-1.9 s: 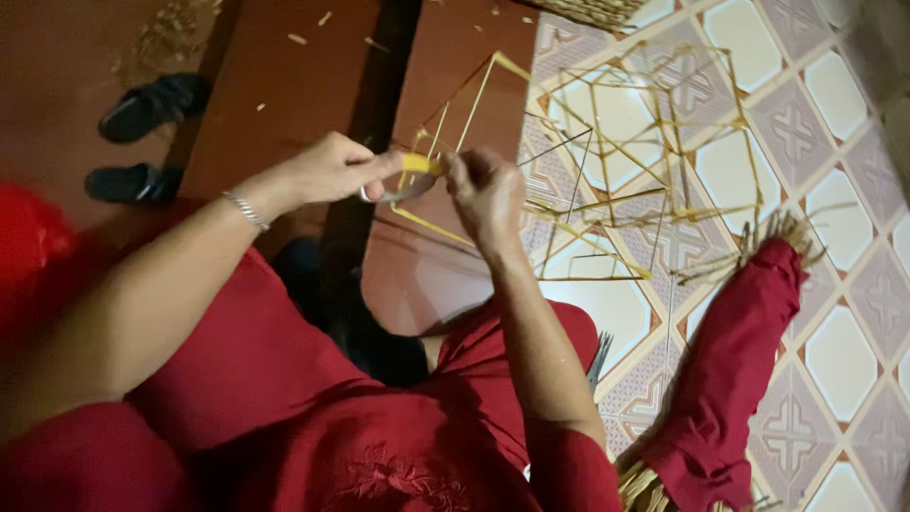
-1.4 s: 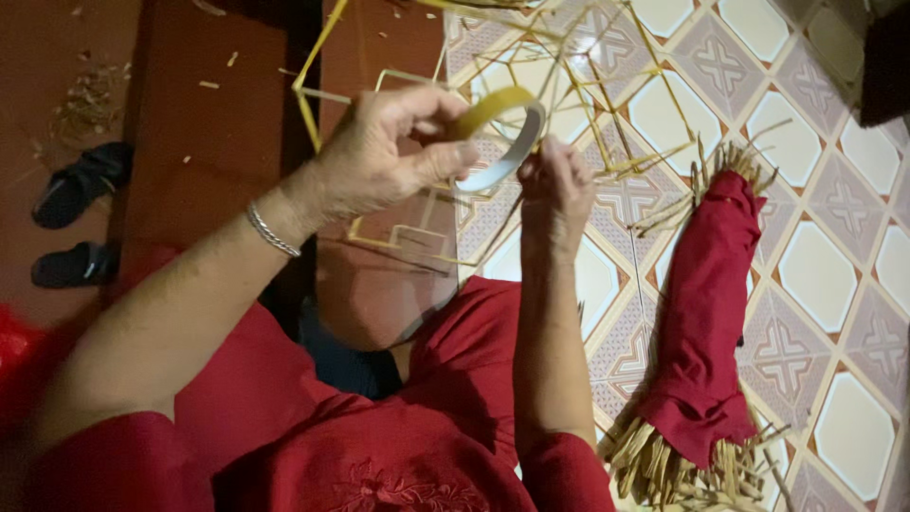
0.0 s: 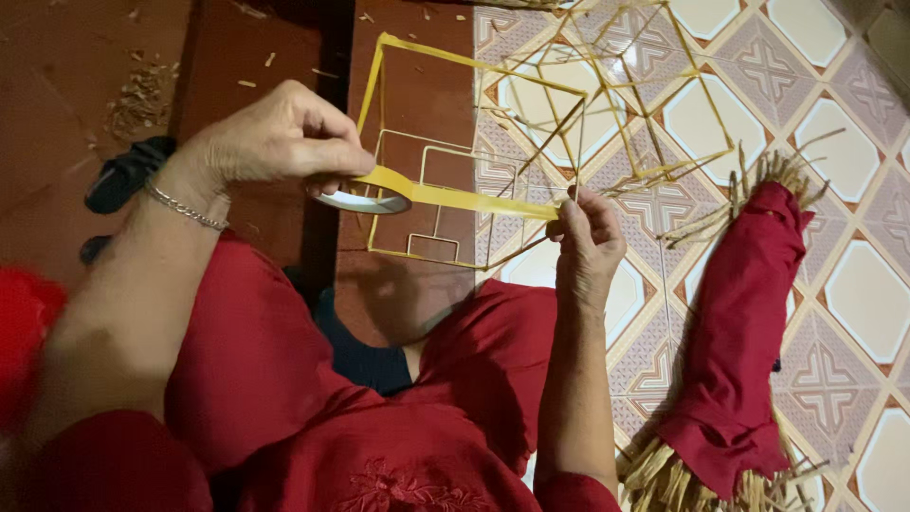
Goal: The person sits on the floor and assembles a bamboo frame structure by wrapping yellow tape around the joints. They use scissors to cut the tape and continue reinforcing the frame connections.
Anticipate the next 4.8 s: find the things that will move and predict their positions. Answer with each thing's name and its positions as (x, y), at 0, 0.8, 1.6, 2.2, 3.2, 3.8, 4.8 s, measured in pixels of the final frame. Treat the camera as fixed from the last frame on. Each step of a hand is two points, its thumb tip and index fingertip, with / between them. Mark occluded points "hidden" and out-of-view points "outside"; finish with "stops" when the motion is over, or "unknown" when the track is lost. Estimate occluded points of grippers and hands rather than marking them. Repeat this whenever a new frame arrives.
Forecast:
yellow tape roll: (363, 189) (293, 163) (306, 163) (305, 171) hidden hidden (346, 184)
yellow-taped box frame: (472, 154) (449, 158) (493, 166) (486, 172) (495, 178) (501, 175) (502, 167)
left hand: (367, 165)/(368, 175) (344, 176)/(303, 172) (390, 182)/(372, 197) (386, 198)/(392, 197) (439, 228)/(415, 216) (434, 223)/(422, 215) (429, 214)/(415, 210)
right hand: (571, 207)/(574, 195) (569, 201)/(570, 193) (587, 219)/(590, 213) (530, 217)/(555, 220) (506, 209)/(522, 213) (550, 203)/(551, 199) (584, 179)/(596, 129)

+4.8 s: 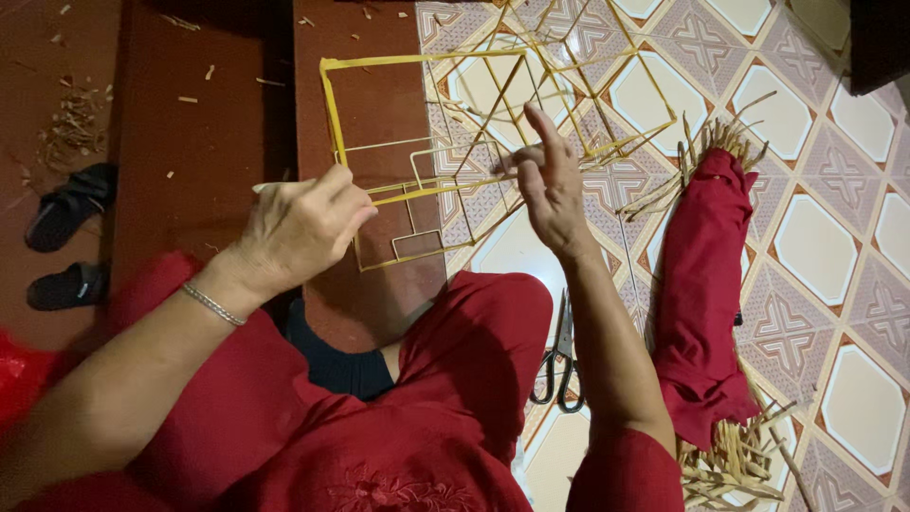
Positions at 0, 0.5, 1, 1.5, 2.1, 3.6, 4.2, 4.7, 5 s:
yellow tape roll: (273, 192) (279, 189) (277, 189) hidden hidden (293, 225) (299, 248) (303, 266) (309, 269)
yellow-taped box frame: (438, 156) (431, 151) (435, 141) (442, 144) (426, 165) (402, 150) (393, 138) stops
black-handled scissors: (560, 358) (560, 358) (560, 358) (560, 358) (560, 358) (548, 342) (405, 343) (372, 317) (342, 296)
left hand: (369, 213)/(354, 212) (371, 214)/(357, 209) (364, 202)/(372, 183) (386, 215)/(374, 208) (373, 214)/(367, 208) (323, 214)/(317, 216) (325, 231)/(321, 231) (332, 230)/(329, 234) (335, 229)/(330, 234)
right hand: (522, 160)/(528, 109) (523, 143)/(510, 113) (538, 170)/(533, 174) (567, 170)/(569, 156) (544, 148)/(549, 159) (549, 338)/(564, 332) (471, 378)/(418, 329) (424, 361)/(397, 320) (403, 342)/(379, 281)

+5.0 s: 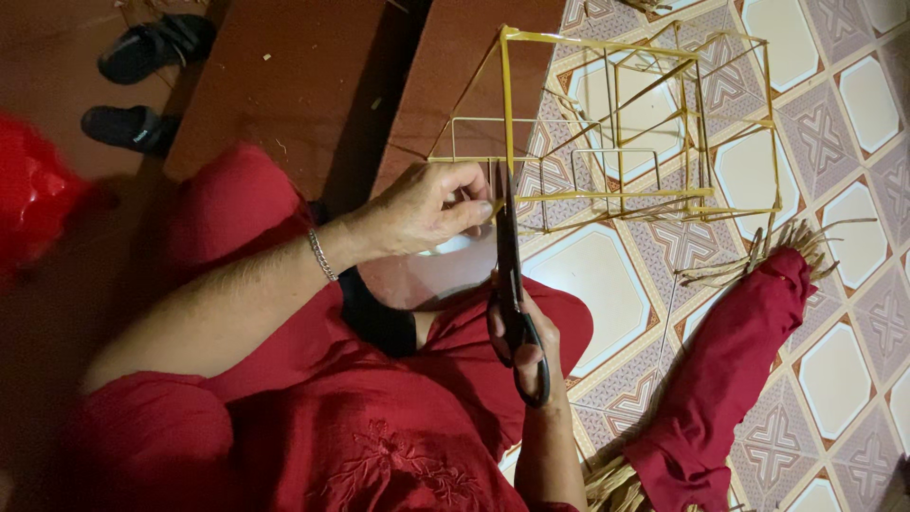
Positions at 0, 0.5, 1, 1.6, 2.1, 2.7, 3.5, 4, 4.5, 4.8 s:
yellow tape roll: (444, 238) hidden hidden hidden (508, 223) (530, 141) (449, 135) (453, 145) (457, 155) (459, 160)
yellow-taped box frame: (576, 135) (579, 135) (579, 135) (586, 157) (523, 159) (496, 142) (521, 147) (523, 127) stops
black-handled scissors: (512, 292) (511, 286) (621, 356) (575, 377) (577, 378) (603, 312) stops
left hand: (487, 209)/(477, 212) (469, 219)/(467, 220) (458, 237)/(450, 235) (493, 237)/(492, 236) (529, 184)/(523, 191) (550, 84)/(546, 89) (458, 119)/(466, 117) (470, 159)/(475, 159) (472, 172)/(479, 165) (464, 184)/(469, 140)
right hand: (537, 354)/(496, 273) (502, 319)/(499, 271) (598, 358)/(622, 350) (549, 384)/(573, 376) (576, 361)/(592, 360) (552, 258)/(540, 263) (577, 240)/(561, 231) (552, 214)/(577, 189) (494, 182)/(499, 175) (517, 176)/(516, 179)

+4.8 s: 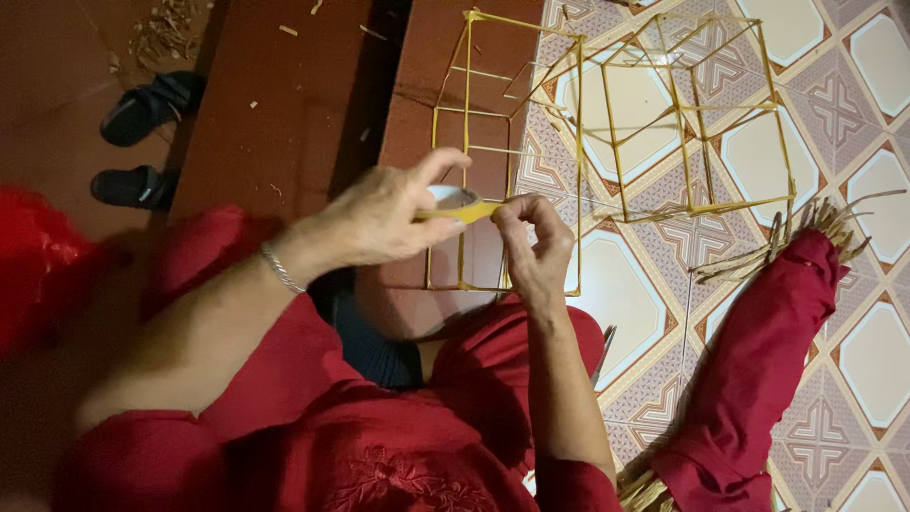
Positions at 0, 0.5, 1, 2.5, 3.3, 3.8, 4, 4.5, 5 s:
yellow tape roll: (441, 203) (426, 184) hidden hidden hidden (393, 145) (396, 138) (398, 145) hidden
yellow-taped box frame: (505, 154) (505, 154) (505, 154) (514, 167) stops
left hand: (448, 228)/(450, 181) (416, 174)/(429, 169) (458, 143)/(410, 129) (455, 155)/(428, 151) (453, 147)/(471, 148) (469, 138)/(471, 138) (467, 144)/(472, 141) (480, 154)/(470, 151) (483, 148)/(486, 130)
right hand: (505, 211)/(505, 213) (530, 182)/(530, 185) (575, 161)/(577, 163) (577, 165)/(586, 166) (577, 164)/(568, 158) (561, 164)/(569, 167) (571, 161)/(576, 171) (558, 176)/(577, 148) (497, 154)/(492, 154)

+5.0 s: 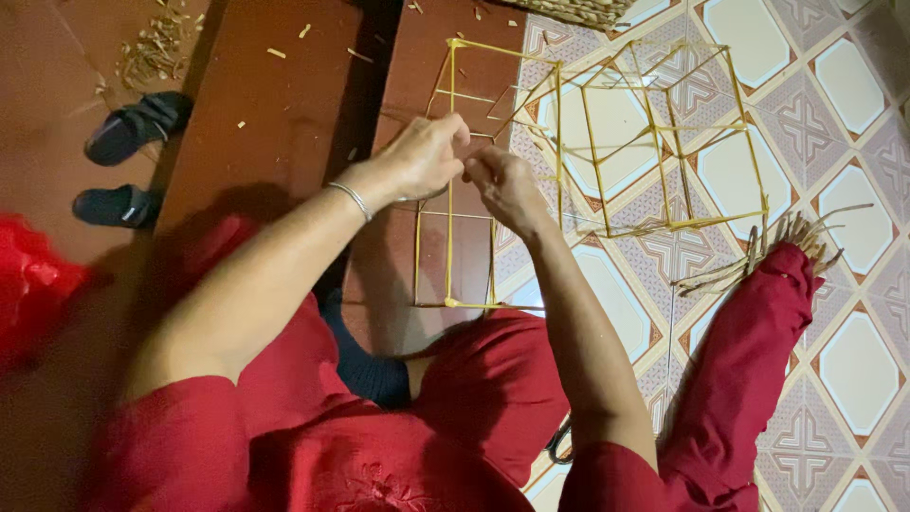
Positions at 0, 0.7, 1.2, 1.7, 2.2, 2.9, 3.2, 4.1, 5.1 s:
yellow tape roll: hidden hidden (413, 190) (445, 175) (503, 190) (553, 178) (522, 180) (392, 150) (383, 121)
yellow-taped box frame: (491, 178) (494, 175) (492, 174) (496, 182) (466, 181) (468, 188) (471, 188) (478, 187) (482, 180)
left hand: (457, 158)/(461, 141) (433, 153)/(431, 155) (448, 169)/(430, 185) (461, 178)/(432, 187) (490, 193)/(501, 184) (540, 193)/(542, 186) (515, 191)/(506, 188) (412, 162)/(388, 145) (427, 172)/(416, 164)
right hand: (472, 164)/(468, 165) (466, 167)/(470, 169) (454, 164)/(470, 165) (508, 147)/(506, 153) (546, 181)/(541, 194) (542, 211)/(542, 213) (543, 212)/(542, 214) (549, 209)/(547, 210) (534, 202)/(546, 199)

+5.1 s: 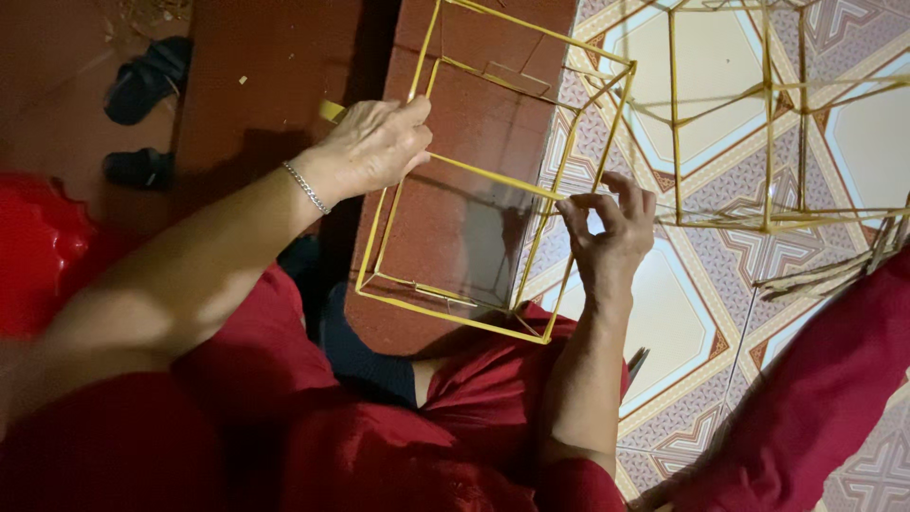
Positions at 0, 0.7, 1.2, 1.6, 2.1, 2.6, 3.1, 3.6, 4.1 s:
left hand: (422, 161)/(406, 151) (418, 150)/(420, 152) (424, 150)/(432, 150) (467, 176)/(486, 175) (522, 182)/(522, 185) (514, 187)/(506, 193) (476, 174)/(470, 176) (451, 179)/(425, 162) (430, 152)/(425, 153)
right hand: (562, 203)/(578, 202) (770, 392)/(822, 392) (788, 431)/(833, 428) (780, 420)/(821, 419) (739, 357)/(770, 361) (559, 200)/(563, 194) (551, 199)/(561, 198) (556, 196)/(566, 194) (573, 194)/(570, 182)

